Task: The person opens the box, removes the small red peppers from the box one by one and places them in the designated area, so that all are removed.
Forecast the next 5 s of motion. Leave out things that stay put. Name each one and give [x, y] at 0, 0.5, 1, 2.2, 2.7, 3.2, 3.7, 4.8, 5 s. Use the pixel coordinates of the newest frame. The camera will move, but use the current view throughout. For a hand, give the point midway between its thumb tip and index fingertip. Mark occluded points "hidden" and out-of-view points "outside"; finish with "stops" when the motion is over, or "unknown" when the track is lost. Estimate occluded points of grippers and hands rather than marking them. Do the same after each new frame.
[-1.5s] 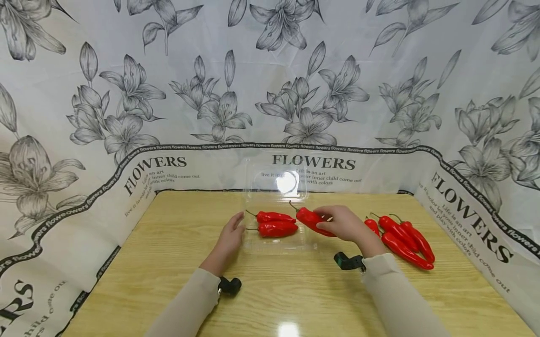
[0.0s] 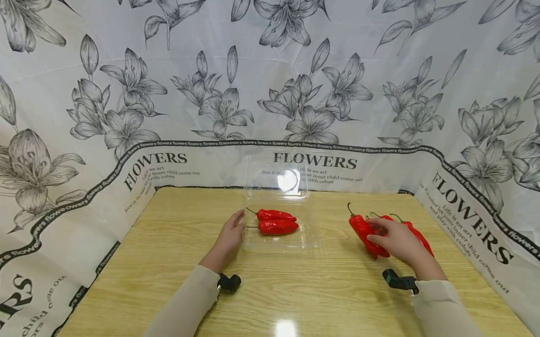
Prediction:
red pepper: [366, 234] [380, 237] [391, 243] [394, 257] [392, 262] stops
right hand: [373, 230] [386, 233] [399, 238] [403, 250] [400, 256] [400, 254] [394, 246] [353, 226] [346, 224]

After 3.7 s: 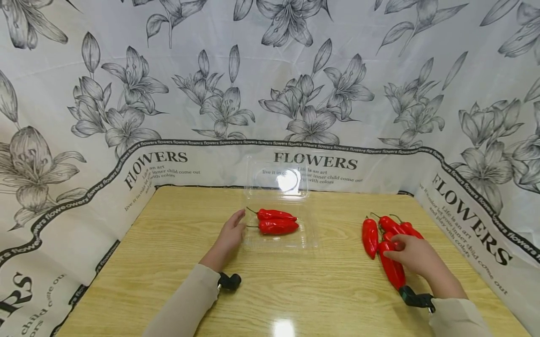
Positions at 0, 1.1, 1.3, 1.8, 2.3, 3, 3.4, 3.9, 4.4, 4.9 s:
right hand: [394, 247] [353, 227] [346, 224] [328, 220] [309, 219] [294, 223] [290, 223] [286, 225] [286, 226] [286, 230]

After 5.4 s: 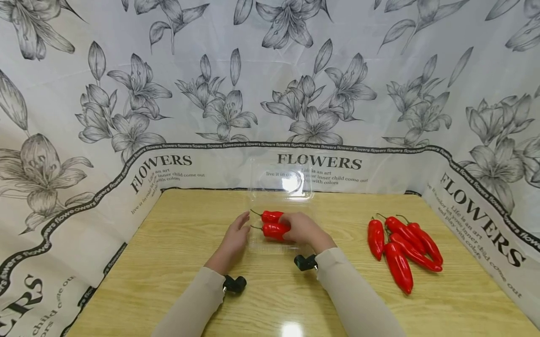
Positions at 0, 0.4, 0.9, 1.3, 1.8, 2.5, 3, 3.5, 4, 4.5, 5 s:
red pepper: [280, 231] [282, 226] [284, 220] [290, 216] [302, 217] [332, 222] [350, 225] [366, 226] [381, 227] [397, 231] [403, 233]
right hand: [289, 230] [292, 225] [295, 221] [299, 217] [311, 218] [341, 222] [358, 226] [374, 227] [389, 229] [405, 232] [414, 237]

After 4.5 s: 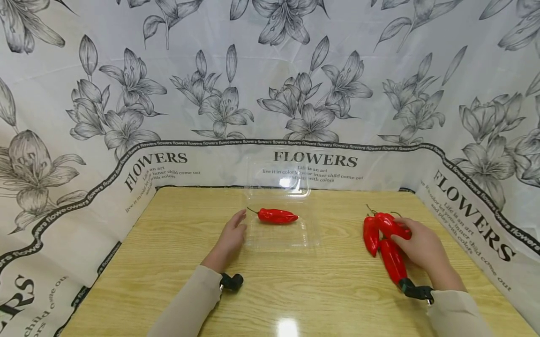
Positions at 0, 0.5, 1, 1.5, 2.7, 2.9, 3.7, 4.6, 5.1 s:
red pepper: [392, 227] [398, 230] [400, 233] [400, 235] [397, 230] [391, 226] [403, 239] stops
right hand: [399, 229] [408, 234] [410, 237] [409, 237] [395, 225] [387, 223] [355, 213] [322, 211] [307, 213]

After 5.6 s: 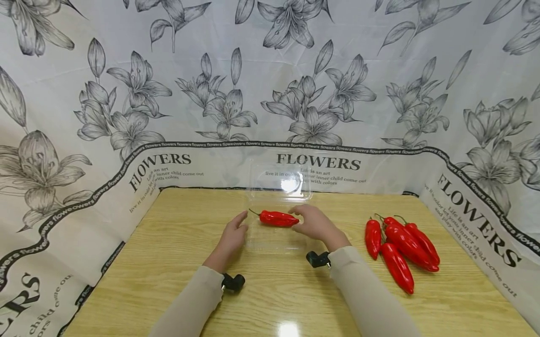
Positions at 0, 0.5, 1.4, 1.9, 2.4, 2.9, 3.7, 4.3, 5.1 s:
red pepper: [278, 219] [278, 219] [277, 218] [277, 221] [276, 224] [278, 223] [282, 217] [296, 207] [334, 205]
right hand: [298, 220] [291, 221] [286, 217] [286, 219] [285, 223] [288, 223] [293, 217] [308, 208] [345, 205]

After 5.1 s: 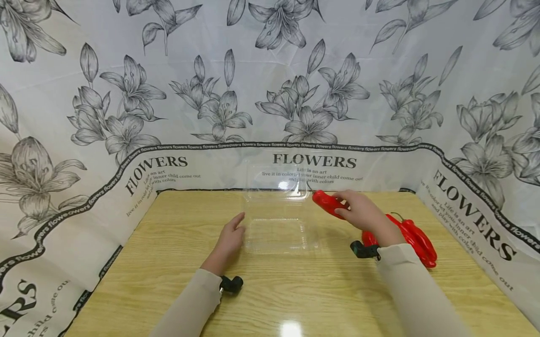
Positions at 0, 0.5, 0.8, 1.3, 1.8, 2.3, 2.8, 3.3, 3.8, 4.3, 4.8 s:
red pepper: [330, 204] [353, 204] [366, 203] [387, 206] [402, 214] [410, 223] [411, 228] [411, 231] [412, 231] [413, 232] [409, 228]
right hand: [340, 203] [364, 203] [378, 202] [399, 205] [416, 214] [425, 225] [427, 230] [426, 235] [426, 235] [422, 229] [402, 212]

